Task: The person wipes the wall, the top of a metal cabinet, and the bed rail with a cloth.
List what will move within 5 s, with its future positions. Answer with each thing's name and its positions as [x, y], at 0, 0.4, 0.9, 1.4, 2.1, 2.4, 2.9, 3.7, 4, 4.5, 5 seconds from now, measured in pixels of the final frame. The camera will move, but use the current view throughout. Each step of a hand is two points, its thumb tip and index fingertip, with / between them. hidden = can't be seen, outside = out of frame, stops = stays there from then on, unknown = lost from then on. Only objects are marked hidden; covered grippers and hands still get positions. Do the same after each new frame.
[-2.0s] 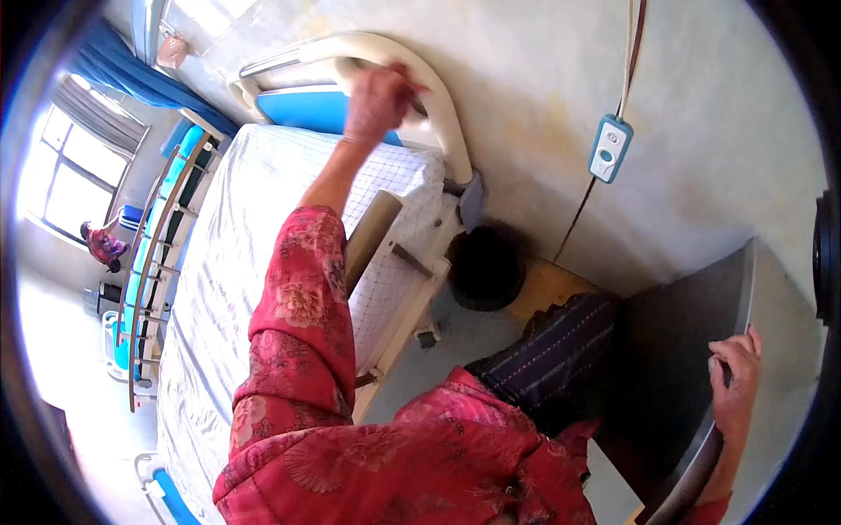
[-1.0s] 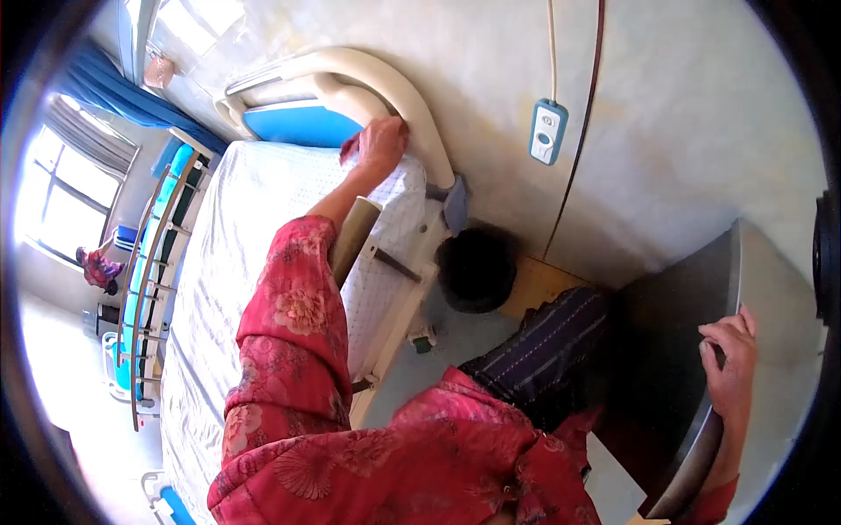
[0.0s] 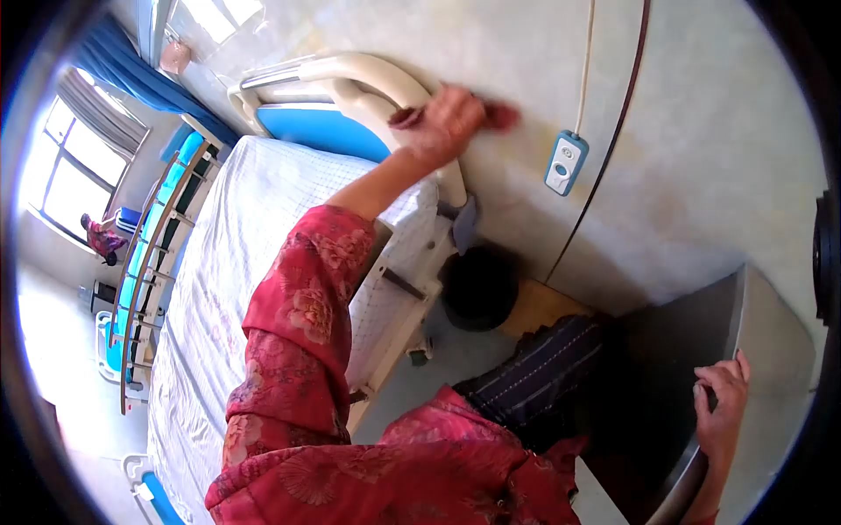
red cleaning cloth: [476, 115] [433, 78] [445, 115] [348, 54] [425, 91] [426, 158] [408, 99] [440, 123] [419, 21] [460, 105] [501, 197]
left hand: [477, 123]/[477, 116] [439, 82]/[433, 85] [457, 123]/[457, 118] [336, 42]/[338, 37] [442, 106]/[430, 102] [454, 193]/[452, 188] [409, 107]/[407, 105] [442, 128]/[449, 125] [409, 9]/[389, 6] [484, 99]/[447, 81] [485, 179]/[489, 176]

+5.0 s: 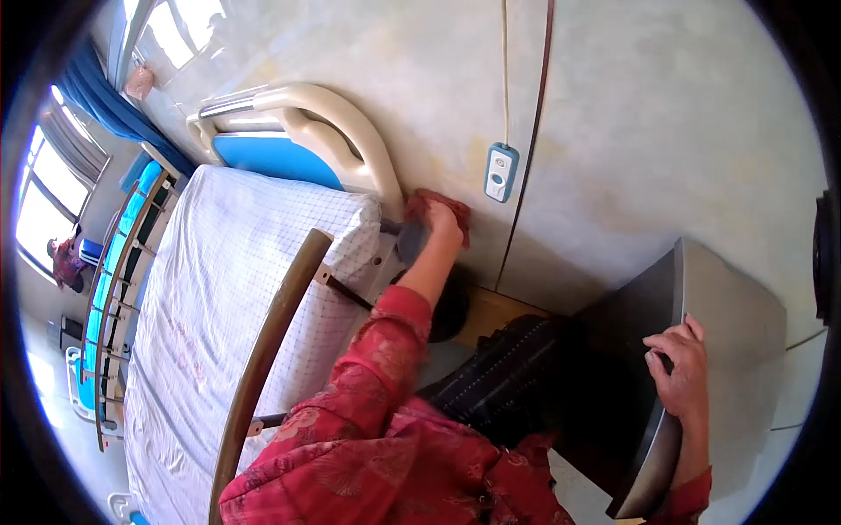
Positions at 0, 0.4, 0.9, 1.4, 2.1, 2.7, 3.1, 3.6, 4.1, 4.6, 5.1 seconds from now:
red cleaning cloth: [440, 210] [379, 73] [424, 10] [365, 70] [267, 74] [295, 81] [348, 107] [384, 150] [396, 178] [408, 196] [445, 217]
left hand: [424, 194]/[429, 192] [368, 61]/[369, 55] outside [354, 64]/[359, 38] [264, 83]/[256, 76] [289, 84]/[296, 73] [335, 109]/[346, 97] [392, 180]/[397, 175] [394, 202]/[401, 198] [394, 234]/[403, 221] [439, 226]/[438, 225]

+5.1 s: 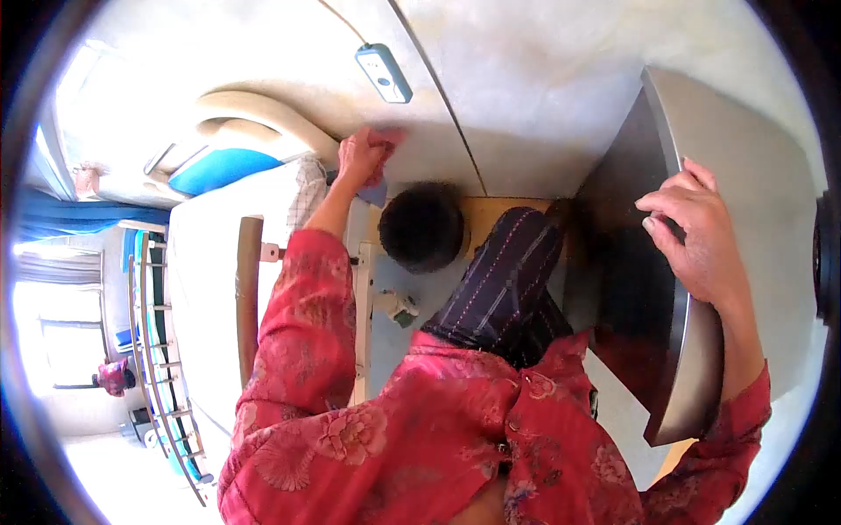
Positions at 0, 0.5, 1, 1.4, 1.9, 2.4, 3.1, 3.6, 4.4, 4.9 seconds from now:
red cleaning cloth: [382, 144] [363, 19] [451, 138] [503, 17] [472, 1] [491, 86] [459, 143] [359, 85] [370, 130] outside
left hand: [380, 156]/[380, 155] [359, 23]/[349, 8] [446, 140]/[452, 126] [472, 21]/outside outside [486, 86]/[492, 69] [453, 148]/[462, 128] [367, 80]/[356, 68] [355, 128]/[351, 119] outside

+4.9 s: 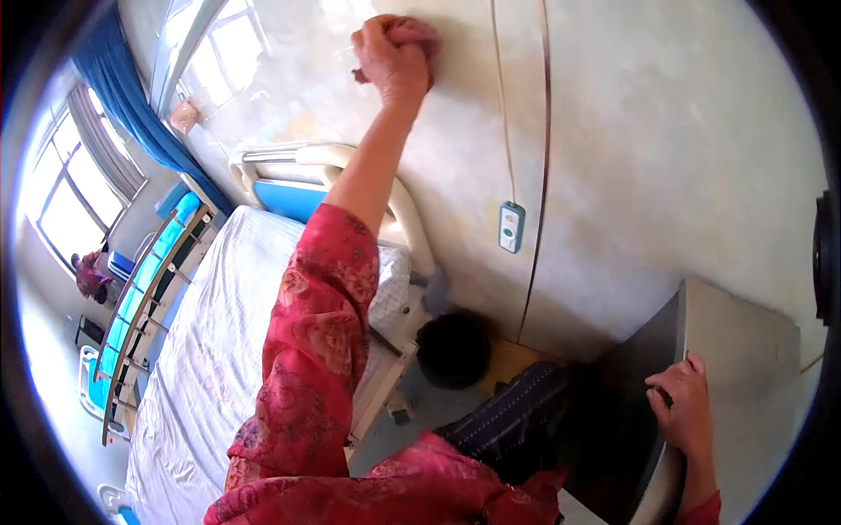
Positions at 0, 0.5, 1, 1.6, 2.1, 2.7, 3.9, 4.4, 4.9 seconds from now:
red cleaning cloth: [410, 39] [463, 172] outside [475, 48] outside outside [502, 203] [589, 302] outside
left hand: [406, 46]/[403, 29] [462, 174]/[468, 159] outside [464, 51]/[472, 29] outside outside [520, 227]/[532, 218] [587, 306]/[599, 300] unknown

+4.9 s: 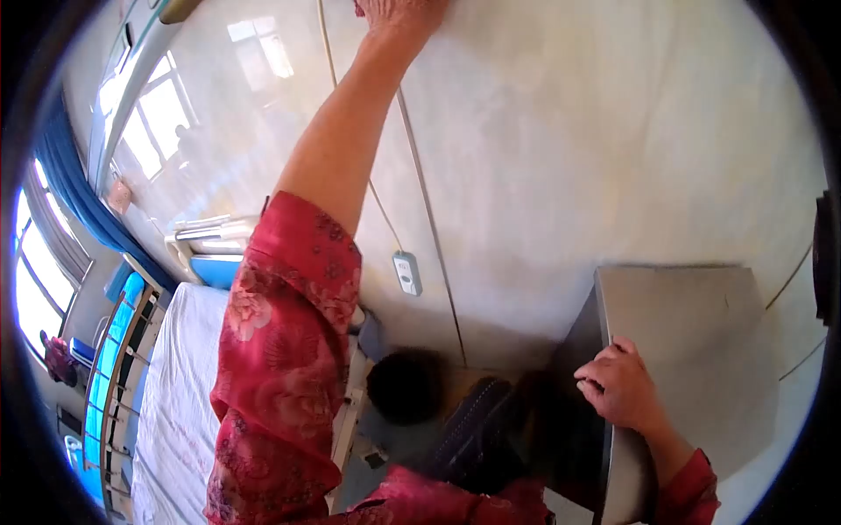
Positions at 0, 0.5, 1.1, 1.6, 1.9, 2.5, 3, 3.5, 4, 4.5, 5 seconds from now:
red cleaning cloth: [360, 8] [503, 192] [489, 270] [604, 247] [526, 290] [471, 291] [469, 314] [524, 298] [453, 318] [478, 282] [505, 209]
left hand: outside [504, 196]/[515, 175] [501, 291]/[518, 276] [598, 237]/[610, 228] [542, 319]/[550, 311] [467, 292]/[478, 282] [494, 330]/[502, 320] [552, 321]/[562, 309] [480, 342]/[489, 330] [498, 286]/[510, 275] [533, 209]/[548, 198]
right hand: [582, 386]/[582, 381] [586, 383]/[586, 379] [592, 381]/[593, 375] [593, 386]/[592, 379] [593, 384]/[593, 376] [593, 383]/[592, 375] [599, 384]/[590, 374] [597, 385]/[589, 373] [589, 382]/[589, 373] stops

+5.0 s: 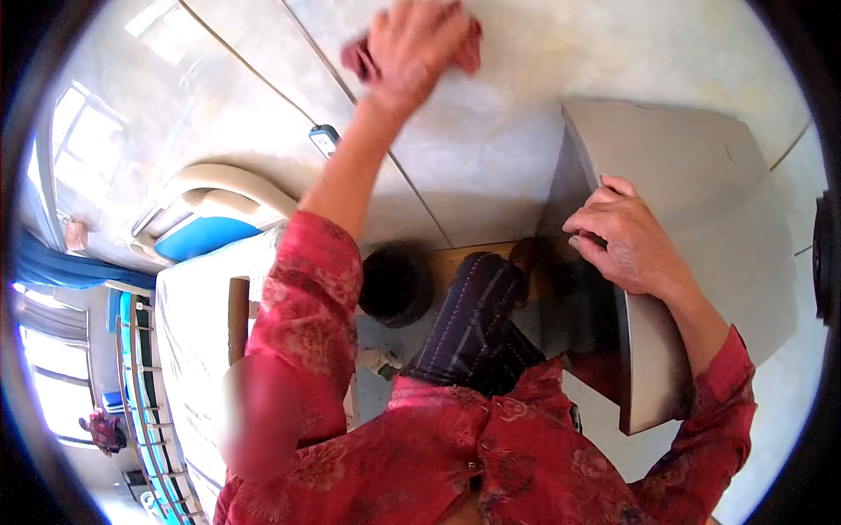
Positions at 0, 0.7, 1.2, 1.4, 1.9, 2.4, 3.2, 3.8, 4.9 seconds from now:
red cleaning cloth: [418, 47] [470, 80] outside outside [527, 38] hidden [504, 29] hidden outside
left hand: [455, 41]/[469, 23] [528, 106]/[532, 93] outside outside [574, 81]/[578, 68] unknown

